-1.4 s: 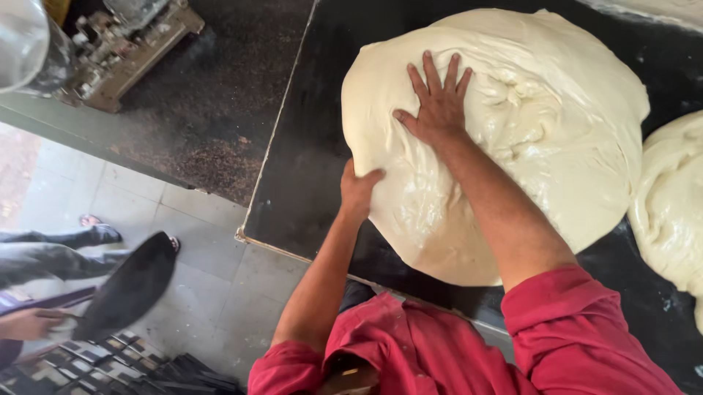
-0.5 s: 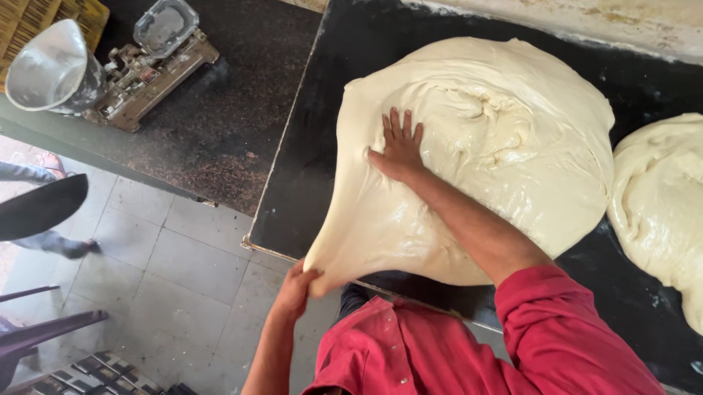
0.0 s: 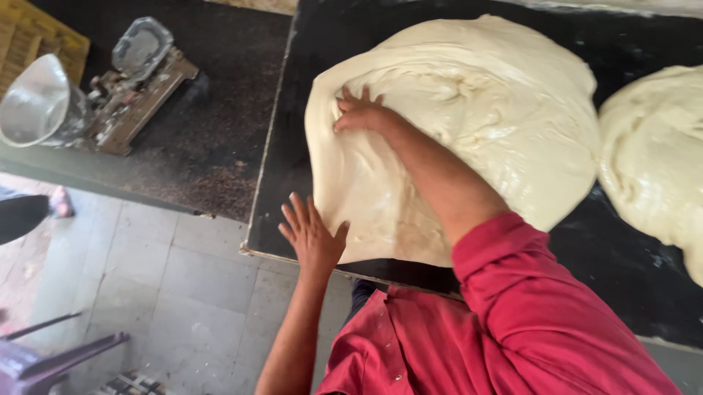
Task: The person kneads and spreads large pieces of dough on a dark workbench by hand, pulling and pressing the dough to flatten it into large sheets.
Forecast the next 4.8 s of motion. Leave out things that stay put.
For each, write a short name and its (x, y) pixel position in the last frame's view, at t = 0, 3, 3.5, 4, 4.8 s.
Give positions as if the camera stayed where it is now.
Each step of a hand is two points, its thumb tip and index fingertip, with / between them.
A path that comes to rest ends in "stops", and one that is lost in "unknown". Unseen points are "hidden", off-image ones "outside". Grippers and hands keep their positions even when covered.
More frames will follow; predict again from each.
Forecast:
large pale dough sheet: (453, 140) (493, 319) (493, 319) (493, 319) (453, 162)

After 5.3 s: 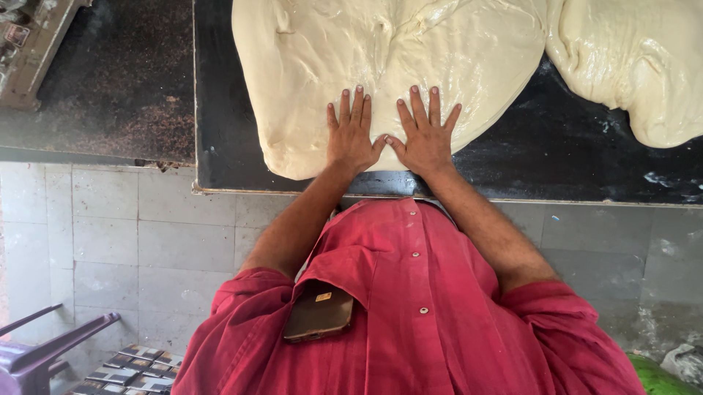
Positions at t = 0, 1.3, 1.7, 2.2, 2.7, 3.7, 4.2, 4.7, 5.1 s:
large pale dough sheet: (382, 55) (376, 75) (375, 77) (376, 77) (377, 76) (370, 79) (372, 71) (376, 59) (346, 82)
left hand: (385, 135)/(363, 96) (388, 137)/(365, 100) (388, 138)/(365, 101) (388, 136)/(365, 100) (387, 137)/(366, 100) (384, 139)/(363, 103) (385, 142)/(365, 106) (390, 141)/(368, 103) (387, 150)/(366, 109)
right hand: (385, 138)/(400, 102) (389, 137)/(409, 100) (390, 136)/(409, 100) (389, 136)/(408, 100) (390, 139)/(409, 104) (486, 217)/(510, 202) (556, 229)/(542, 231) (537, 145)/(563, 133) (447, 100)/(455, 58)

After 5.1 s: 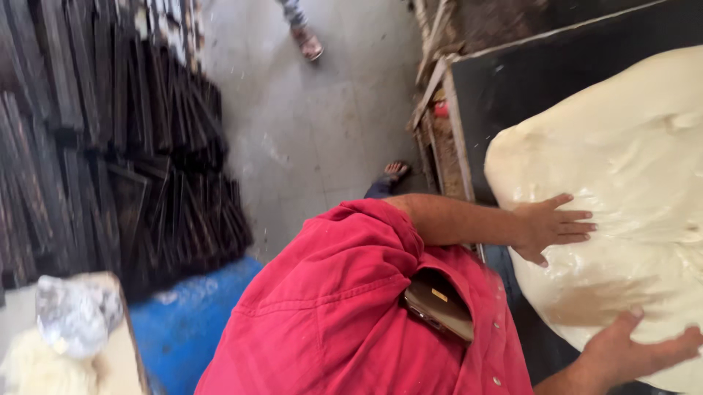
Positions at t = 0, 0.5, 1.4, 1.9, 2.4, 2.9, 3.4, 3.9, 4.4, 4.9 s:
large pale dough sheet: (632, 214) (622, 196) (630, 206) (605, 206) (596, 203) (628, 220) outside outside (701, 287) outside
left hand: (549, 267)/(592, 235) (557, 259)/(599, 224) (575, 260)/(614, 229) (564, 259)/(607, 229) (561, 268)/(606, 231) (566, 268)/(607, 237) (601, 282)/(623, 249) (651, 258)/(668, 236) outside outside
right hand: (630, 325)/(693, 333) (578, 233)/(621, 229) (588, 231)/(626, 233) (580, 238)/(619, 237) (578, 241)/(618, 239) (578, 244)/(620, 246) (657, 303)/outside (643, 307)/(693, 321) outside outside

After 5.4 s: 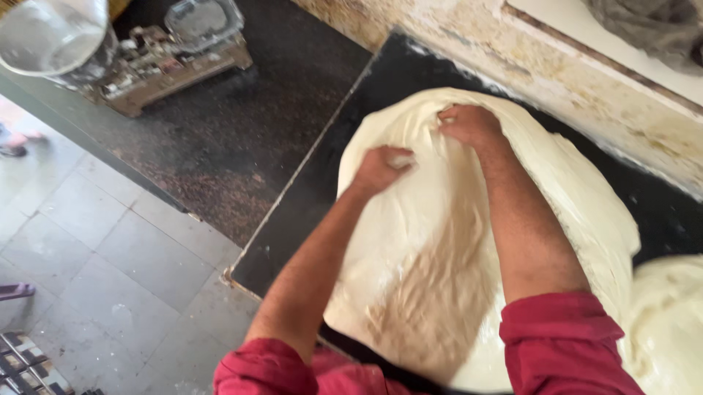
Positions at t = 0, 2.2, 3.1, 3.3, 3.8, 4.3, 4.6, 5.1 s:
large pale dough sheet: (475, 241) (449, 219) (452, 229) (416, 251) (406, 233) (416, 240) (434, 230) (440, 255)
left hand: (416, 161)/(413, 147) (376, 194)/(380, 151) (353, 273)/(367, 252) (256, 281)/(272, 267) (299, 294)/(317, 252) (422, 364)/(441, 330) (466, 344)/(481, 307) outside
right hand: (435, 127)/(441, 111) (373, 138)/(401, 110) (359, 315)/(381, 296) (286, 342)/(298, 321) (319, 301)/(352, 277) (456, 387)/(477, 342) (493, 337)/(497, 310) outside

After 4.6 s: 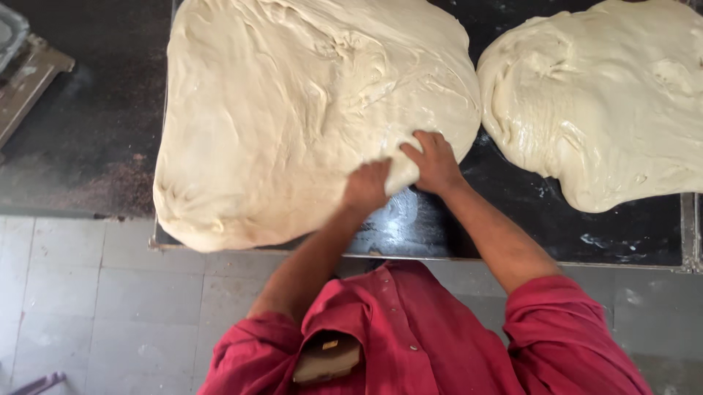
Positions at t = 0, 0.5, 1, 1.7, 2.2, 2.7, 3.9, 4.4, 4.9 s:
large pale dough sheet: (313, 110) (332, 127) (324, 118) (322, 104) (330, 112) (330, 103) (290, 83) (296, 88) (313, 119)
left hand: (393, 190)/(389, 154) (426, 277)/(434, 247) (398, 225)/(394, 182) (408, 78)/(402, 27) (415, 74)/(407, 42) (316, 38)/outside (239, 20)/outside (238, 51)/(215, 14) (244, 102)/(211, 67)
right hand: (411, 172)/(400, 147) (469, 254)/(458, 235) (401, 216)/(416, 178) (404, 55)/(423, 27) (417, 46)/(435, 30) (295, 28)/outside unknown

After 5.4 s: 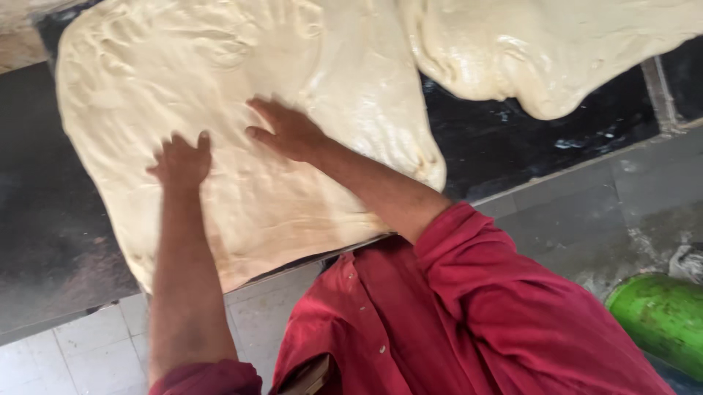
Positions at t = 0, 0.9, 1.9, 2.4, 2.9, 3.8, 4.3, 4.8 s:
large pale dough sheet: (250, 121) (278, 132) (282, 143) (282, 143) (282, 143) (282, 143) (252, 121) (254, 118)
left hand: (229, 145)/(184, 127) (355, 170)/(334, 145) outside outside (329, 12)/outside (220, 15)/(189, 4) (409, 132)/(377, 100) (423, 137)/(381, 104)
right hand: (254, 139)/(255, 101) (427, 166)/(438, 134) outside outside (466, 340)/(474, 315) outside/(433, 385) (342, 65)/(341, 25) outside

